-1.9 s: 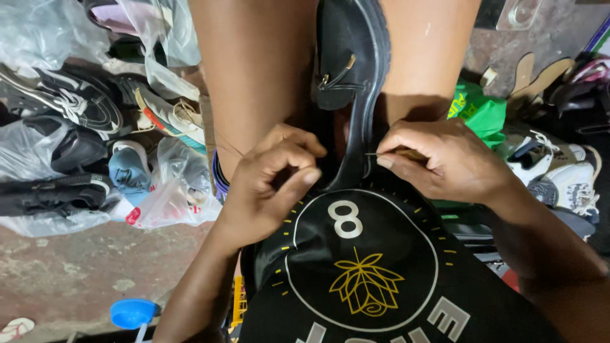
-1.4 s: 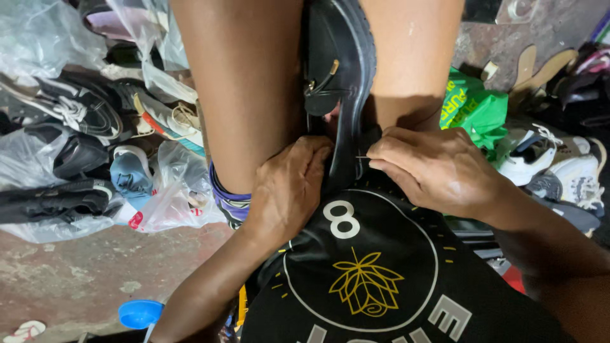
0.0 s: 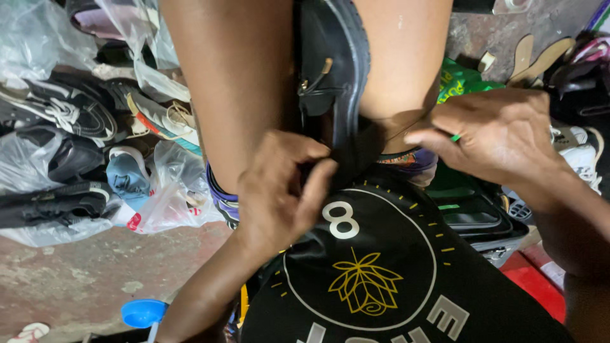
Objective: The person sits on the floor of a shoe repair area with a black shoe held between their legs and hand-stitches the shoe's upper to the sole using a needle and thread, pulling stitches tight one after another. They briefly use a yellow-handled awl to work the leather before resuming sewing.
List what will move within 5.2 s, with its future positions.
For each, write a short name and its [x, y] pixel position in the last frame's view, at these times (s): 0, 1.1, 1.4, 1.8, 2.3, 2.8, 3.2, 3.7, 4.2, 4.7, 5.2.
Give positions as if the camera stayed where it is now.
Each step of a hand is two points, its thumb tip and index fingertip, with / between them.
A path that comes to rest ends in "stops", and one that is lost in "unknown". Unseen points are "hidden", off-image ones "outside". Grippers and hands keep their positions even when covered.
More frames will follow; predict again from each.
black leather loafer: [334, 88] [330, 81] [330, 82] [328, 79] [330, 81] [332, 80] [334, 82] [331, 82] [329, 84] [336, 79] [335, 74]
yellow-handled awl: [429, 131] [437, 157] [389, 149] [399, 152] [413, 157] [382, 158] [380, 154] [436, 139] [414, 149] [386, 134] [412, 103]
black stitching thread: [391, 129] [383, 151] [371, 187] [401, 111] [390, 142] [415, 108] [414, 110] [390, 118] [370, 156] [426, 110] [432, 84]
left hand: [335, 161]/[325, 146] [361, 181]/[382, 117] [374, 194]/[366, 94] [378, 191]/[363, 93] [313, 157]/[321, 132] [305, 158]/[276, 187] [247, 153]/[237, 153] [327, 157]/[315, 154] [314, 160]/[317, 147] [332, 164]/[324, 158] [329, 159]/[319, 157]
right hand: [408, 138]/[439, 126] [406, 174]/[402, 165] [384, 146]/[378, 141] [520, 84]/[512, 71] [399, 152]/[383, 125] [336, 184]/[354, 122] [341, 180]/[354, 123] [381, 178]/[388, 100] [394, 153]/[399, 155] [372, 145]/[378, 159] [385, 132]/[390, 150]

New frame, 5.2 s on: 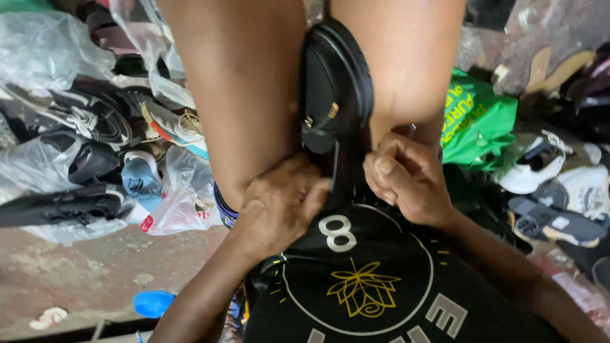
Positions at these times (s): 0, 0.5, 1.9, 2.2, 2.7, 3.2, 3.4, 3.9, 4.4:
black leather loafer: [336, 110] [328, 126] [337, 138] [339, 137] [346, 132] [344, 127] [342, 130] [350, 135] [342, 136]
yellow-handled awl: [410, 136] [492, 120] [373, 194] [360, 186] [359, 190] [346, 187] [348, 186] [398, 184] [393, 185]
black stitching thread: [429, 120] [416, 154] hidden hidden hidden hidden hidden [264, 192] [229, 196]
left hand: [329, 186]/[320, 182] [321, 187]/[314, 185] [325, 195]/[325, 180] [323, 196]/[327, 178] [325, 195]/[341, 167] [318, 185]/[329, 167] [314, 192]/[318, 177] [193, 188]/[181, 197] [317, 207]/[311, 202]
right hand: [383, 163]/[388, 178] [498, 134]/[466, 118] [385, 203]/[361, 185] [390, 210]/[364, 185] [386, 210]/[360, 187] [357, 192]/[353, 189] [354, 190]/[358, 186] [377, 190]/[381, 184] [371, 190]/[373, 181]

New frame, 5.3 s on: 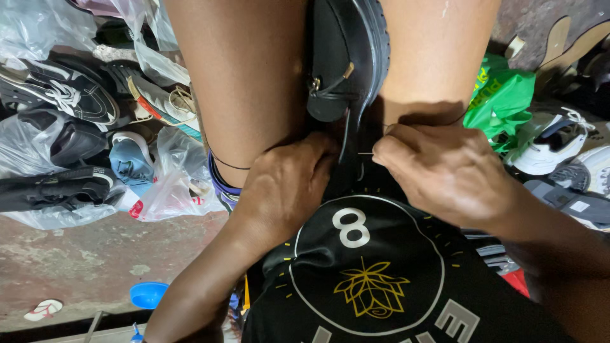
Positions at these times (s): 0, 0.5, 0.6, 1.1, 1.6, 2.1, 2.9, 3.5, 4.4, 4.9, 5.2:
black leather loafer: [347, 91] [356, 83] [353, 78] [341, 73] [346, 79] [342, 77] [344, 76] [351, 78] stops
yellow-handled awl: [374, 153] [402, 134] [420, 125] [430, 143] [425, 146] [495, 163] [448, 162] [414, 160] [414, 153] [414, 150] [434, 156]
black stitching thread: [232, 166] [237, 162] [395, 121] [390, 122] [390, 124] [406, 119] [426, 95] [445, 90] [433, 99] [230, 151] [229, 152]
left hand: [329, 157]/[334, 148] [341, 158]/[346, 146] [340, 154]/[345, 138] [386, 159]/[393, 146] [342, 158]/[347, 112] [377, 183]/[406, 115] [383, 187]/[381, 80] [325, 158]/[318, 149] [335, 161]/[330, 146] [316, 168]/[312, 175] [331, 162]/[333, 145]
right hand: [382, 161]/[386, 151] [388, 148]/[429, 134] [405, 143]/[447, 131] [411, 163]/[453, 152] [406, 131]/[418, 122] [449, 175]/[461, 168] [533, 100]/[535, 67] [379, 181]/[387, 122] [393, 192]/[398, 116] [400, 160]/[419, 153] [433, 143]/[424, 159]

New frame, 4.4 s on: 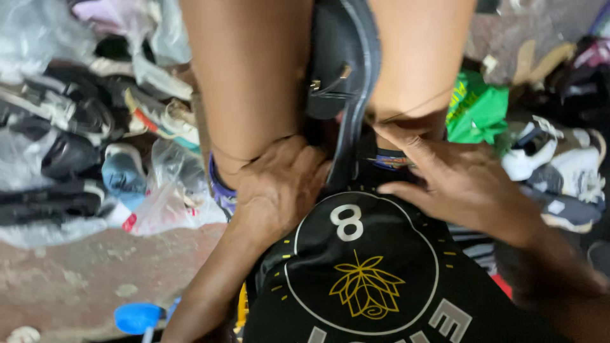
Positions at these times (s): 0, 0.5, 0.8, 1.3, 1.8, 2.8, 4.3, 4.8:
yellow-handled awl: [400, 156] [399, 154] [417, 156] [439, 140] [461, 123] [374, 159] [389, 152] [412, 159]
black stitching thread: [415, 108] [231, 156] [231, 156] [226, 163] [227, 153] [413, 107] [413, 107] [252, 165]
left hand: [329, 164]/[324, 150] [312, 170]/[309, 176] [326, 165]/[327, 149] [328, 172]/[319, 167] [339, 150]/[328, 130] [327, 161]/[325, 143] [314, 172]/[309, 144] [171, 156]/[162, 143]
right hand: [383, 192]/[385, 122] [388, 163]/[404, 156] [416, 143]/[409, 159] [345, 165]/[366, 168] [466, 118]/[433, 112] [387, 168]/[368, 153] [373, 167]/[383, 152] [495, 97]/[496, 84]

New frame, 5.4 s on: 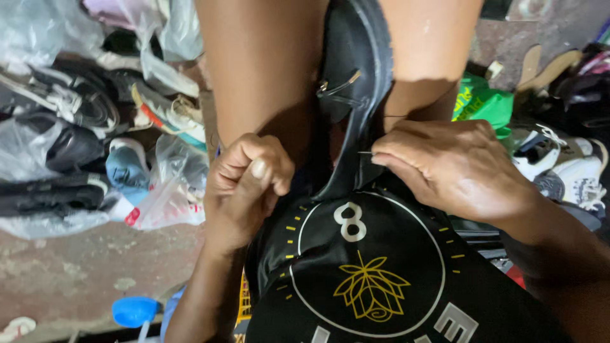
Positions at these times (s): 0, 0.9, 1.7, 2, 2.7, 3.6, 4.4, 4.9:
black leather loafer: [355, 97] [352, 100] [358, 91] [356, 84] [357, 88] [353, 83] [354, 95] [353, 95]
yellow-handled awl: [379, 153] [371, 153] [438, 132] [422, 152] [423, 158] hidden [390, 159] [390, 154]
black stitching thread: [415, 111] [424, 108] [406, 121] [403, 119] [395, 162] [428, 97] [429, 99] [274, 157]
left hand: [273, 158]/[281, 169] [329, 159]/[335, 147] [340, 152]/[338, 138] [381, 169]/[393, 148] [346, 165]/[363, 106] [391, 189]/[388, 92] [334, 162]/[316, 172] [246, 151]/[231, 154]
right hand: [381, 165]/[385, 151] [389, 157]/[381, 144] [423, 142]/[460, 132] [408, 167]/[454, 154] [407, 171]/[405, 155] [507, 95]/[489, 78] [352, 191]/[372, 123] [346, 182]/[367, 120]

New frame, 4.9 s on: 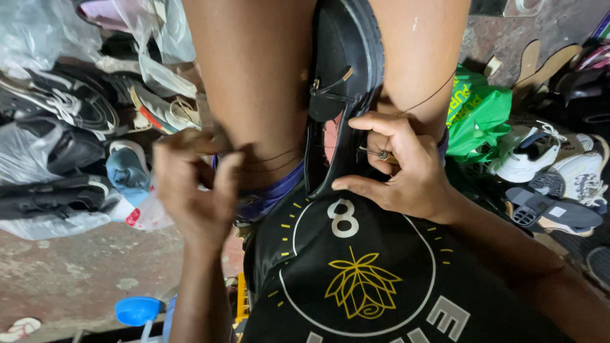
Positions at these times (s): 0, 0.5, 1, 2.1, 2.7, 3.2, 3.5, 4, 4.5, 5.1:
black leather loafer: [344, 97] [345, 95] [343, 96] [348, 96] [345, 94] [344, 94] [344, 95] [346, 94] [348, 93] [346, 75]
yellow-handled awl: [383, 155] [391, 150] [398, 144] hidden [450, 118] [383, 149] [379, 151] [386, 139] [360, 144] [389, 150]
black stitching thread: [267, 160] [240, 148] [227, 151] [234, 166] [227, 158] stops
left hand: [239, 154]/[224, 157] [327, 161]/[307, 162] [295, 151]/[286, 160] [336, 163]/[323, 169] [335, 143]/[333, 136] [328, 140]/[323, 139] [328, 141]/[325, 139] [324, 151]/[329, 127] [317, 164]/[337, 123] [339, 152]/[328, 120]
right hand: [339, 183]/[357, 122] [374, 175]/[389, 108] [380, 156]/[392, 146] [344, 162]/[366, 167] [456, 112]/[418, 122] [392, 154]/[372, 135] [391, 155]/[367, 136] [403, 168]/[371, 139] [375, 150]/[371, 146] [368, 167]/[364, 131]

